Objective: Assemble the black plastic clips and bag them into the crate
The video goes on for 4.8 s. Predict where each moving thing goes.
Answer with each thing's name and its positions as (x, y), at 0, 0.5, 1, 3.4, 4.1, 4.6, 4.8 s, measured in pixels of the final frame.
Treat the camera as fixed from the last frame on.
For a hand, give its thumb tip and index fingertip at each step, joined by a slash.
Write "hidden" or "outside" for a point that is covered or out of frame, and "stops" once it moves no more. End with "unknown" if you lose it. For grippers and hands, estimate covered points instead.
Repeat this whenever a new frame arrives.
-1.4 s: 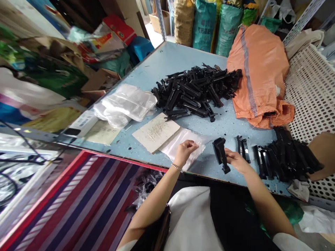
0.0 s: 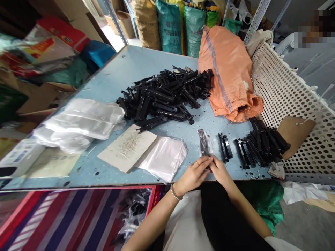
black plastic clip pair: (204, 146) (123, 232) hidden hidden hidden hidden hidden
clear plastic bag: (205, 144) (130, 219) hidden hidden hidden hidden hidden
black plastic clip: (187, 114) (187, 114) (187, 114) (191, 118) (197, 153) (191, 151) (188, 152)
left hand: (207, 171)/(214, 159) (133, 222)/(140, 208) unknown
right hand: (208, 159)/(206, 160) (221, 150)/(219, 148) (227, 152)/(227, 154) (194, 126)/(197, 122) (200, 132)/(204, 140) (197, 167)/(202, 169) (195, 171)/(203, 170)

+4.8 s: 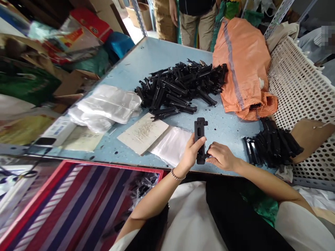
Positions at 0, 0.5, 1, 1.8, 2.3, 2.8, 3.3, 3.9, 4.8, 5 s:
black plastic clip: (200, 140) (198, 144) (213, 152) (210, 148) stops
black plastic clip: (208, 98) (208, 98) (206, 97) (198, 127) (202, 143) (206, 152) stops
black plastic clip: (185, 108) (185, 108) (185, 108) (185, 108) (185, 108) (187, 126) (197, 138) (205, 154) stops
black plastic clip: (165, 113) (165, 113) (165, 113) (165, 113) (165, 113) (165, 113) (165, 113) (163, 115) (192, 137) (190, 137)
left hand: (206, 137)/(204, 139) (201, 136)/(203, 140) (210, 148)/(211, 141) (204, 126)/(204, 130) (206, 142)/(203, 137) (185, 122)/(183, 120) (200, 134)/(199, 130) (203, 149)/(201, 140) (194, 134)/(195, 139) (190, 131)/(194, 135)
right hand: (204, 160)/(210, 161) (201, 162)/(207, 161) (210, 99)/(211, 97) (206, 119)/(207, 126) (198, 120)/(195, 124) (195, 132)/(195, 128) (202, 127)/(203, 132) (176, 118)/(175, 115) (198, 125)/(200, 131) (192, 156)/(196, 153)

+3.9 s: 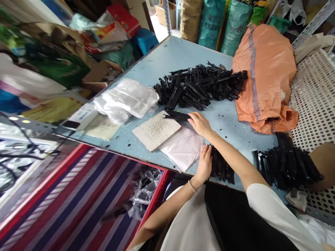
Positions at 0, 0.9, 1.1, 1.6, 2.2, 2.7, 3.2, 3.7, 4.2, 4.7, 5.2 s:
black plastic clip: (178, 116) (204, 144) (201, 143) (209, 161) (209, 161) hidden hidden hidden hidden hidden hidden
black plastic clip: hidden hidden hidden (197, 102) (191, 107) (207, 147) (203, 154) (205, 158) (203, 153) (242, 154) (301, 164)
left hand: (212, 156)/(211, 146) (208, 143)/(207, 146) (204, 138)/(206, 143) (207, 156)/(206, 148) (200, 140)/(199, 135) (209, 141)/(211, 143) (202, 145)/(207, 147) (206, 145)/(211, 151) (203, 145)/(204, 147) (238, 158)/(230, 143) (202, 97)/(191, 95)
right hand: (190, 121)/(189, 118) (213, 133)/(213, 139) (202, 164)/(206, 161) (205, 107)/(204, 106) (193, 115)/(193, 118) (214, 134)/(215, 137) (208, 167)/(210, 173) (207, 175)/(210, 179) (208, 169)/(209, 173) (244, 167)/(245, 158) (295, 165)/(304, 160)

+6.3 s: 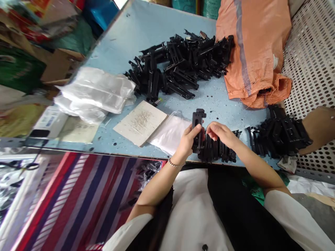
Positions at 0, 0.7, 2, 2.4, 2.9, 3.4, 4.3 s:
black plastic clip: (198, 130) (192, 148) hidden hidden hidden hidden hidden
black plastic clip pair: hidden hidden (200, 142) (191, 153) (183, 146) (129, 169) hidden
clear plastic bag: hidden (174, 136) (171, 139) (172, 141) (173, 143) (131, 170) hidden
left hand: (201, 124)/(202, 123) (193, 141)/(194, 142) (172, 142)/(167, 144) (163, 145)/(170, 141) (166, 146)/(171, 135) (133, 202)/(141, 186) (181, 145)/(181, 146)
right hand: (208, 126)/(207, 135) (219, 149)/(230, 136) (203, 148)/(200, 155) (193, 161)/(192, 161) (184, 150)/(182, 156) (192, 152)/(191, 144) (191, 136)/(186, 133)

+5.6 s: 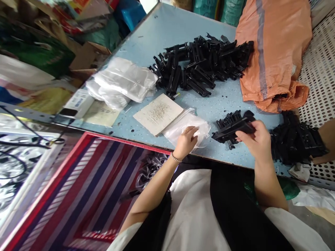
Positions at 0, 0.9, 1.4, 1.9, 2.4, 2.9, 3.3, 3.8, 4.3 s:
black plastic clip pair: (233, 128) (149, 174) hidden hidden hidden hidden hidden hidden hidden
clear plastic bag: (193, 130) (156, 175) hidden hidden hidden hidden hidden hidden hidden
black plastic clip pair: hidden (227, 132) (224, 137) (221, 138) (200, 143) (158, 181) hidden hidden hidden
clear plastic bag: hidden (188, 132) (188, 132) (190, 131) (191, 136) (164, 181) (153, 179) hidden hidden
black plastic clip pair: (234, 128) (234, 128) (234, 128) (234, 128) (234, 128) (234, 128) (222, 133) (223, 140) (200, 144)
left hand: (195, 137)/(200, 130) (150, 172)/(154, 164) (177, 151)/(178, 154) (187, 133)/(184, 133) (189, 146)/(198, 133) (155, 178)/(161, 167) (155, 174)/(155, 173) (192, 138)/(191, 140) (184, 134)/(189, 128)
right hand: (233, 132)/(239, 127) (232, 138)/(232, 134) (231, 145)/(231, 139) (223, 149)/(222, 145) (201, 148)/(201, 148) (218, 139)/(214, 137) (224, 138)/(216, 135) (229, 145)/(229, 139) (205, 151)/(204, 153)

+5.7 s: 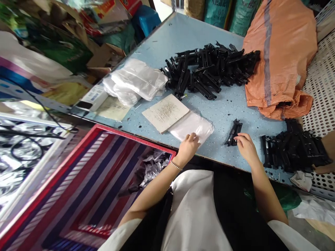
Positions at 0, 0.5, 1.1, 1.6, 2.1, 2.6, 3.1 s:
black plastic clip pair: (234, 132) (234, 135) (227, 135) (199, 140) (202, 137) (179, 165) (151, 170)
clear plastic bag: (193, 128) (195, 130) (194, 130) (193, 132) (202, 135) (181, 159) (152, 170)
left hand: (197, 142)/(198, 141) (190, 134)/(193, 134) (192, 137)/(196, 132) (183, 135)/(186, 125) (209, 161)/(220, 148) (177, 169)/(184, 161) (157, 165)/(155, 168)
right hand: (240, 141)/(234, 140) (235, 142)/(236, 142) (227, 143)/(221, 145) (206, 146)/(207, 148) (211, 145)/(211, 148) (205, 158)/(199, 160) (191, 141)/(190, 130)

